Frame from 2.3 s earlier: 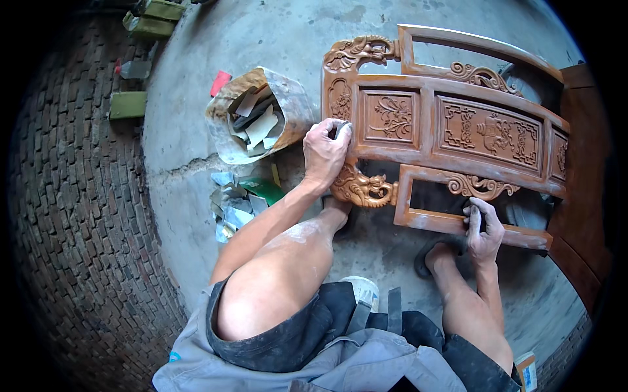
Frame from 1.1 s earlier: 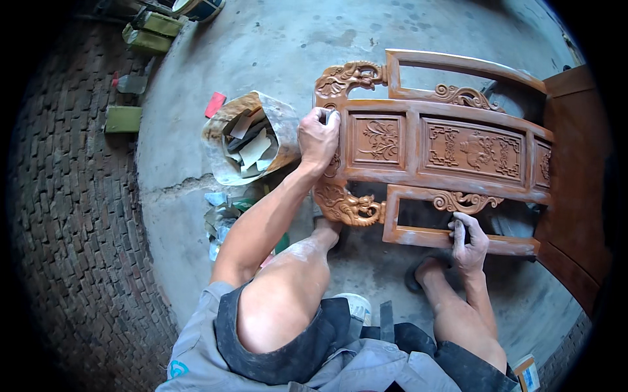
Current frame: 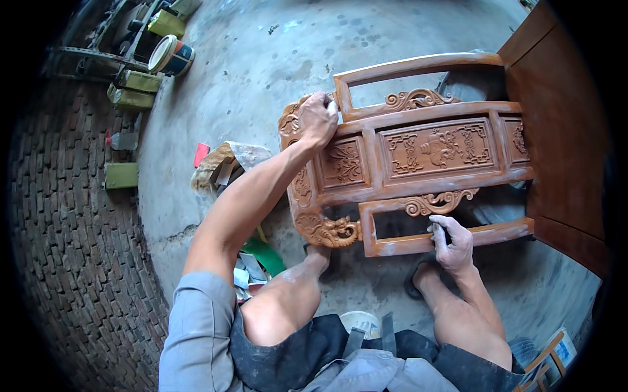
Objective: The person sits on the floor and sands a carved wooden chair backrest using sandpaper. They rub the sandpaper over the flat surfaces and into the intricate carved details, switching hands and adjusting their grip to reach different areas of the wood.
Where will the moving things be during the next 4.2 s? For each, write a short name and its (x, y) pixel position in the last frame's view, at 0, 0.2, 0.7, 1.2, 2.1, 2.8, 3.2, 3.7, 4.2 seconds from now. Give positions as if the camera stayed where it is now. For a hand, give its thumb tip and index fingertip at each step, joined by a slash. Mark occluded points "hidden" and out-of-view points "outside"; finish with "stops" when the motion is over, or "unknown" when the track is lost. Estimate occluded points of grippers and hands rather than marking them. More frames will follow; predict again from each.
gray sandpaper piece: (329, 101) (324, 93) (329, 93) (339, 225) (335, 251) (326, 215) (244, 251) (294, 234) (294, 234)
dark folded sandpaper piece: (432, 230) (433, 231) (431, 229) (430, 228) (430, 229) (437, 229) (443, 224) hidden hidden
left hand: (329, 100)/(328, 104) (331, 93)/(329, 100) (334, 93)/(329, 97) (352, 209)/(345, 211) (349, 234)/(341, 234) (317, 208)/(317, 209) (231, 241)/(231, 238) (239, 281)/(238, 285) (258, 275)/(231, 271)
right hand: (436, 228)/(433, 219) (437, 229)/(434, 220) (435, 227)/(433, 218) (434, 226)/(431, 215) (434, 229)/(432, 217) (443, 225)/(438, 216) (450, 219)/(445, 210) (452, 211)/(447, 203) (453, 211)/(447, 202)

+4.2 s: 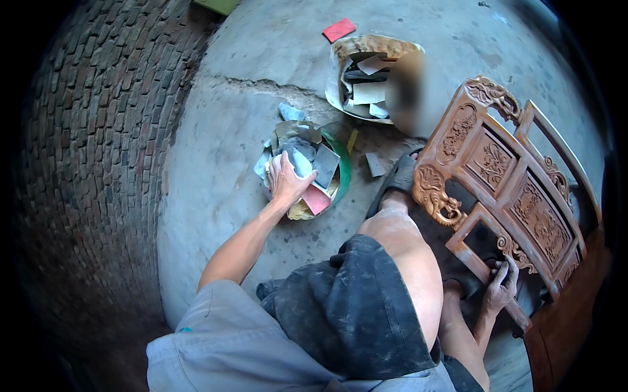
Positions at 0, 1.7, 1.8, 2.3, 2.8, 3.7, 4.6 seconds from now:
pale yellow-green sanding pad: hidden (521, 267) (521, 267) (485, 271) (487, 202) (483, 197) (513, 234)
left hand: (310, 174)/(285, 150) (534, 245)/(526, 257) (533, 243)/(525, 257) (465, 278)/(515, 258) (487, 202)/(510, 207) (478, 193)/(500, 201) (508, 224)/(529, 234)
right hand: (504, 264)/(506, 255) (517, 279)/(527, 275) (515, 279)/(525, 276) (497, 264)/(483, 266) (527, 294)/(532, 293) (530, 285)/(529, 288) (532, 286)/(529, 290)

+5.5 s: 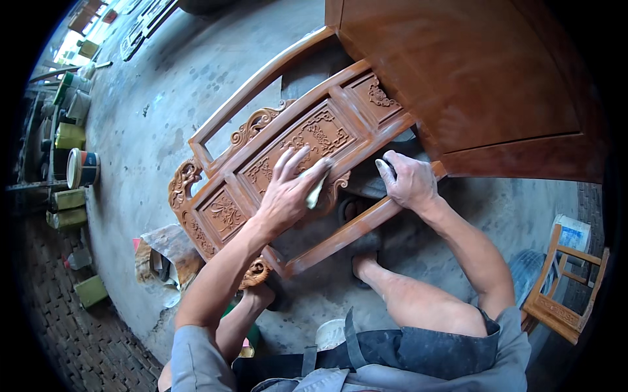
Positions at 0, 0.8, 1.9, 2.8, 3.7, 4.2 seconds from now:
pale yellow-green sanding pad: (317, 190) (322, 115) (359, 134) (353, 153) (301, 134) (277, 158)
left hand: (310, 188)/(328, 161) (313, 115)/(332, 101) (356, 143)/(349, 116) (341, 152)/(360, 137) (288, 141)/(302, 107) (270, 166)/(277, 137)

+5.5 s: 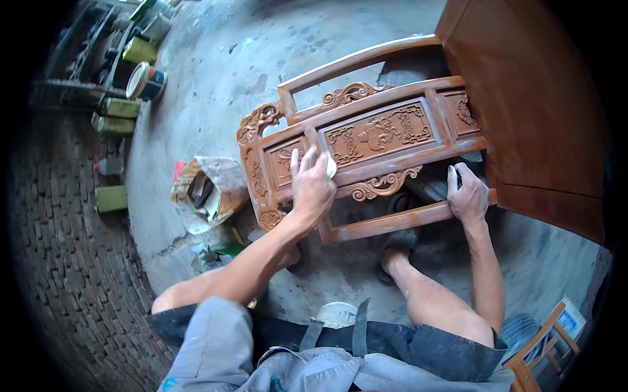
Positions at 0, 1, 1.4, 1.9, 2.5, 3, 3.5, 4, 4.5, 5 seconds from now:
pale yellow-green sanding pad: (331, 167) (315, 180) (336, 176) (343, 178) (333, 172) (339, 184) (328, 184) (344, 181) (348, 164) (347, 161)
left hand: (320, 176)/(328, 154) (312, 169)/(333, 168) (330, 181)/(334, 156) (337, 187)/(337, 157) (326, 176)/(333, 148) (336, 181)/(351, 162) (326, 183)/(344, 165) (340, 181)/(355, 163) (338, 176)/(344, 143) (335, 169)/(337, 139)

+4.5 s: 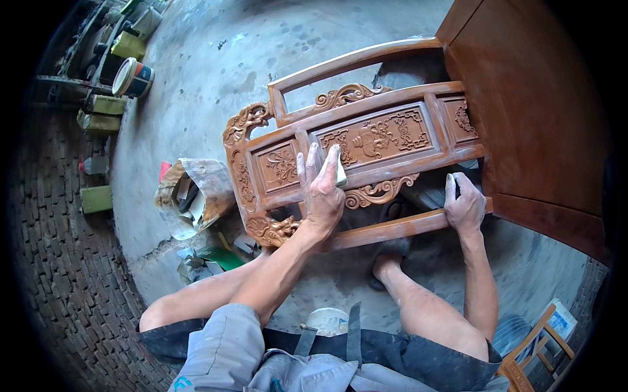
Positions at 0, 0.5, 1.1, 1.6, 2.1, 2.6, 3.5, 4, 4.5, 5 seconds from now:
pale yellow-green sanding pad: (341, 170) (339, 166) (332, 173) (332, 168) (328, 164) (334, 191) (336, 183) (337, 182) (364, 187) (358, 177)
left hand: (330, 182)/(337, 147) (326, 174)/(330, 143) (321, 174)/(333, 145) (321, 170)/(336, 145) (319, 168)/(333, 143) (331, 184)/(343, 161) (339, 185)/(356, 165) (332, 180)/(349, 157) (354, 185)/(364, 159) (344, 179)/(350, 150)

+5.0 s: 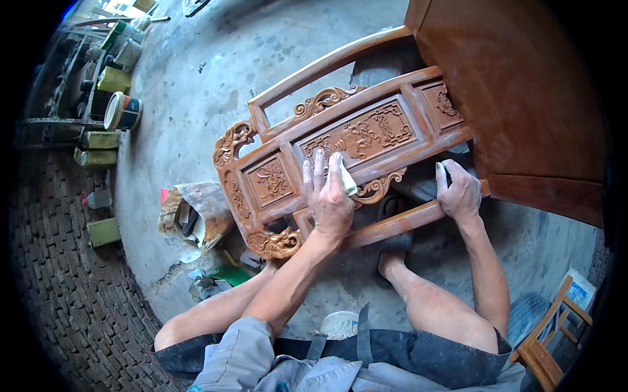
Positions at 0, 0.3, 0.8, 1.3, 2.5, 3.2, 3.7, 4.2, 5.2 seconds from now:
pale yellow-green sanding pad: (347, 179) (343, 173) (335, 168) (334, 155) (327, 164) (327, 183) (351, 174) (344, 180) (361, 171)
left hand: (334, 183)/(335, 154) (329, 175)/(331, 145) (321, 167)/(333, 139) (321, 158)/(336, 132) (319, 160)/(335, 134) (327, 179)/(338, 153) (343, 173)/(358, 152) (348, 177)/(362, 154) (358, 169)/(371, 145)

